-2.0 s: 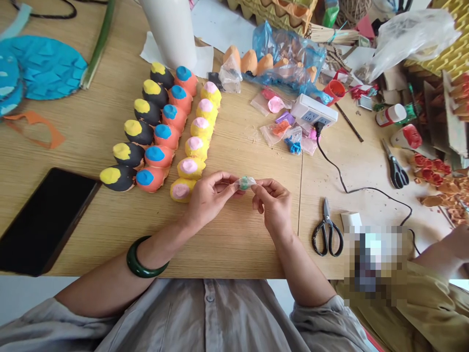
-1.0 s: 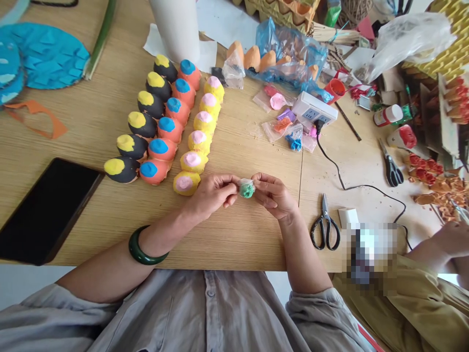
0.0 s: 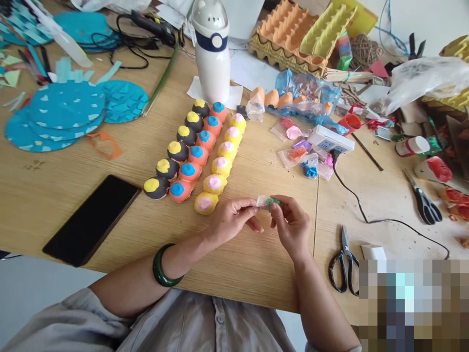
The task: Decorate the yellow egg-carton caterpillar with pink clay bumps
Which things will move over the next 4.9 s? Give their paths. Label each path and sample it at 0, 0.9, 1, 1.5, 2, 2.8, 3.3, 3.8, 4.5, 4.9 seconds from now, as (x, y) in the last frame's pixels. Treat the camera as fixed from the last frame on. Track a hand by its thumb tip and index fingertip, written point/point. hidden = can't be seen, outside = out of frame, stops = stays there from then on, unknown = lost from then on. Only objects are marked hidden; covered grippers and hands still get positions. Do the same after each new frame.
small clear bag of green clay: (267, 203) (266, 204) (265, 203) (264, 205) (264, 205) (257, 209) (261, 207) (257, 203) stops
small piece of green clay: hidden hidden hidden hidden hidden hidden (282, 205) (309, 195) (293, 195) (289, 200)
left hand: (264, 209)/(267, 210) (265, 201)/(263, 209) (265, 201)/(263, 207) (260, 197)/(258, 211) (263, 199)/(260, 209) (263, 202)/(257, 213) (262, 199)/(256, 209) (257, 195)/(251, 207) (257, 194)/(250, 202) (257, 194)/(251, 202)
right hand: (269, 203)/(269, 202) (278, 197)/(268, 198) (277, 197)/(270, 192) (263, 214)/(264, 202) (266, 210)/(270, 203) (261, 215)/(262, 212) (289, 204)/(281, 201) (313, 194)/(309, 190) (293, 195)/(289, 188) (291, 196)/(279, 205)

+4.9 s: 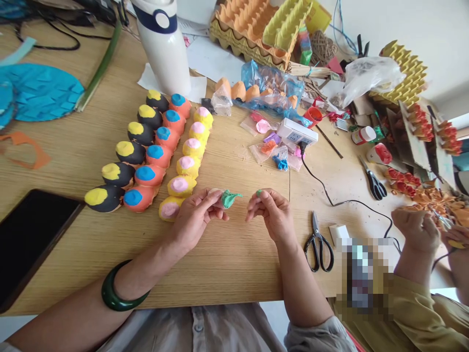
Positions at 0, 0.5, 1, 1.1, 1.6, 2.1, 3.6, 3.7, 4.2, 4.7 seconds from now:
small clear bag of green clay: (225, 198) (225, 200) (226, 200) (227, 200) (228, 196) (228, 201) (233, 211) (237, 212) (234, 214) (242, 210)
left hand: (226, 192)/(222, 200) (225, 191)/(222, 201) (226, 192)/(224, 203) (226, 192)/(225, 203) (226, 193)/(230, 200) (226, 192)/(231, 203) (238, 212)/(229, 213) (232, 207)/(230, 214) (236, 201)/(232, 212) (242, 223)/(239, 208)
right hand: (261, 190)/(252, 200) (260, 189)/(254, 185) (257, 191)/(254, 193) (253, 193)/(250, 194) (241, 206)/(232, 193) (251, 194)/(243, 191) (241, 200)/(241, 211) (243, 199)/(243, 209) (238, 207)/(238, 216) (245, 199)/(248, 207)

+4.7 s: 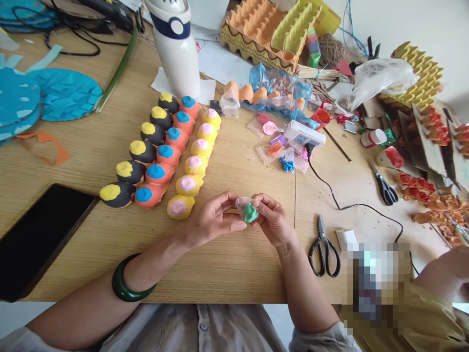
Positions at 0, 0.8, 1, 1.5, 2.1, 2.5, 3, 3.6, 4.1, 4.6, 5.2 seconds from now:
small clear bag of green clay: (248, 210) (245, 208) (241, 214) (234, 206) (238, 202) (233, 202) (241, 199) (237, 202) (244, 200) (242, 206) (243, 200)
left hand: (248, 223)/(245, 208) (242, 214)/(239, 208) (246, 215)/(234, 213) (240, 209)/(224, 203) (244, 210)/(231, 205) (237, 201)/(224, 200) (241, 207)/(234, 202) (232, 201)/(229, 205) (236, 202)/(243, 199) (240, 201)/(240, 198) (237, 197)/(238, 193)
right hand: (252, 200)/(253, 208) (249, 206)/(249, 209) (243, 211)/(247, 215) (234, 223)/(240, 211) (240, 203)/(245, 206) (228, 215)/(237, 209) (238, 204)/(245, 207) (228, 207)/(239, 213) (243, 198)/(247, 207) (248, 201)/(247, 212) (258, 193)/(259, 205)

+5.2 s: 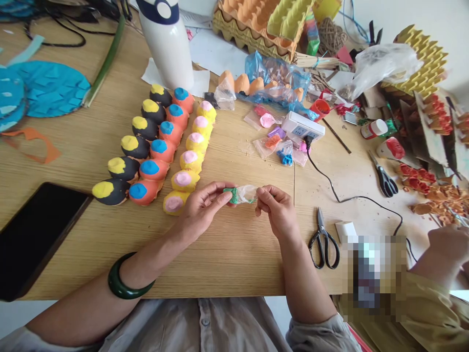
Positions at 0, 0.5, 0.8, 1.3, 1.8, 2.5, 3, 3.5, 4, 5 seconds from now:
small clear bag of green clay: (240, 195) (240, 194) (241, 197) (235, 191) (237, 188) (232, 188) (232, 195) (229, 196) (228, 194) (229, 190)
left hand: (234, 192)/(236, 188) (232, 193)/(233, 187) (236, 198)/(238, 190) (233, 189)/(233, 185) (231, 188)/(231, 184) (224, 186)/(225, 180) (230, 192)/(228, 183) (227, 195)/(223, 190) (225, 194)/(219, 188) (223, 189)/(222, 185)
right hand: (256, 187)/(257, 199) (250, 191)/(256, 202) (249, 189)/(256, 203) (248, 197)/(246, 194) (261, 186)/(258, 194) (265, 191)/(263, 188) (247, 199)/(244, 197) (249, 201)/(247, 197) (260, 198)/(258, 195) (269, 189)/(265, 183)

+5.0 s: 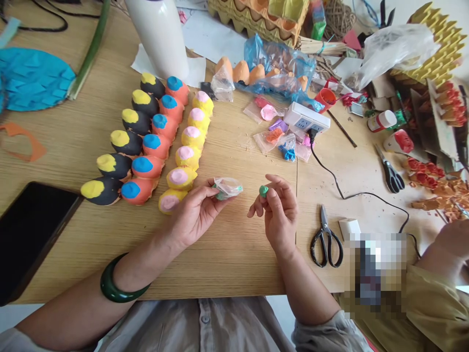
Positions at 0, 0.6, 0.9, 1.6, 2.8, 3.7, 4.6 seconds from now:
small clear bag of green clay: (228, 188) (228, 190) (230, 196) (233, 204) (225, 212) (228, 211) (228, 206)
small piece of green clay: (264, 191) (255, 189) (248, 211) (258, 207) (236, 205) (248, 197) (251, 195)
left hand: (222, 187)/(221, 183) (219, 187)/(218, 180) (223, 196)/(224, 191) (231, 203)/(240, 197) (232, 198)/(236, 203) (230, 197)/(235, 201) (231, 191)/(240, 195)
right hand: (271, 188)/(266, 180) (261, 188)/(251, 184) (243, 196)/(242, 207) (246, 201)/(247, 212) (236, 205)/(232, 201) (247, 198)/(248, 194) (249, 193)/(247, 193)

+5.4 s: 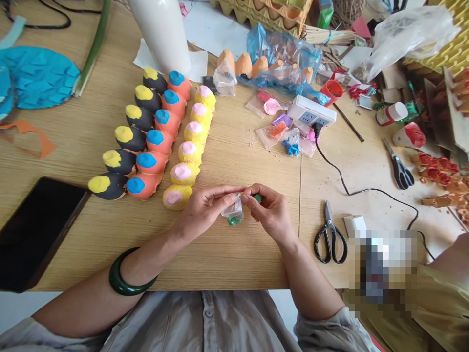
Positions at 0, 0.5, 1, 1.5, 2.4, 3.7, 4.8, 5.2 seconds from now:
small clear bag of green clay: (233, 211) (228, 201) (237, 210) (236, 205) (230, 210) (234, 213) (239, 198) (243, 212)
small piece of green clay: (256, 198) (251, 205) (262, 201) (257, 195) (242, 196) (258, 199) (262, 198) (266, 198)
left hand: (243, 195)/(248, 189) (234, 193)/(240, 193) (241, 198)/(243, 203) (241, 194)/(240, 199) (237, 194)/(238, 204) (238, 192)/(237, 170) (236, 189)/(236, 191) (242, 200)/(240, 204)
right hand: (237, 195)/(243, 200) (228, 202)/(238, 209) (245, 198)/(248, 206) (251, 186)/(250, 190) (243, 198)/(238, 199) (237, 198)/(241, 198) (236, 196)/(249, 204) (241, 192)/(250, 200)

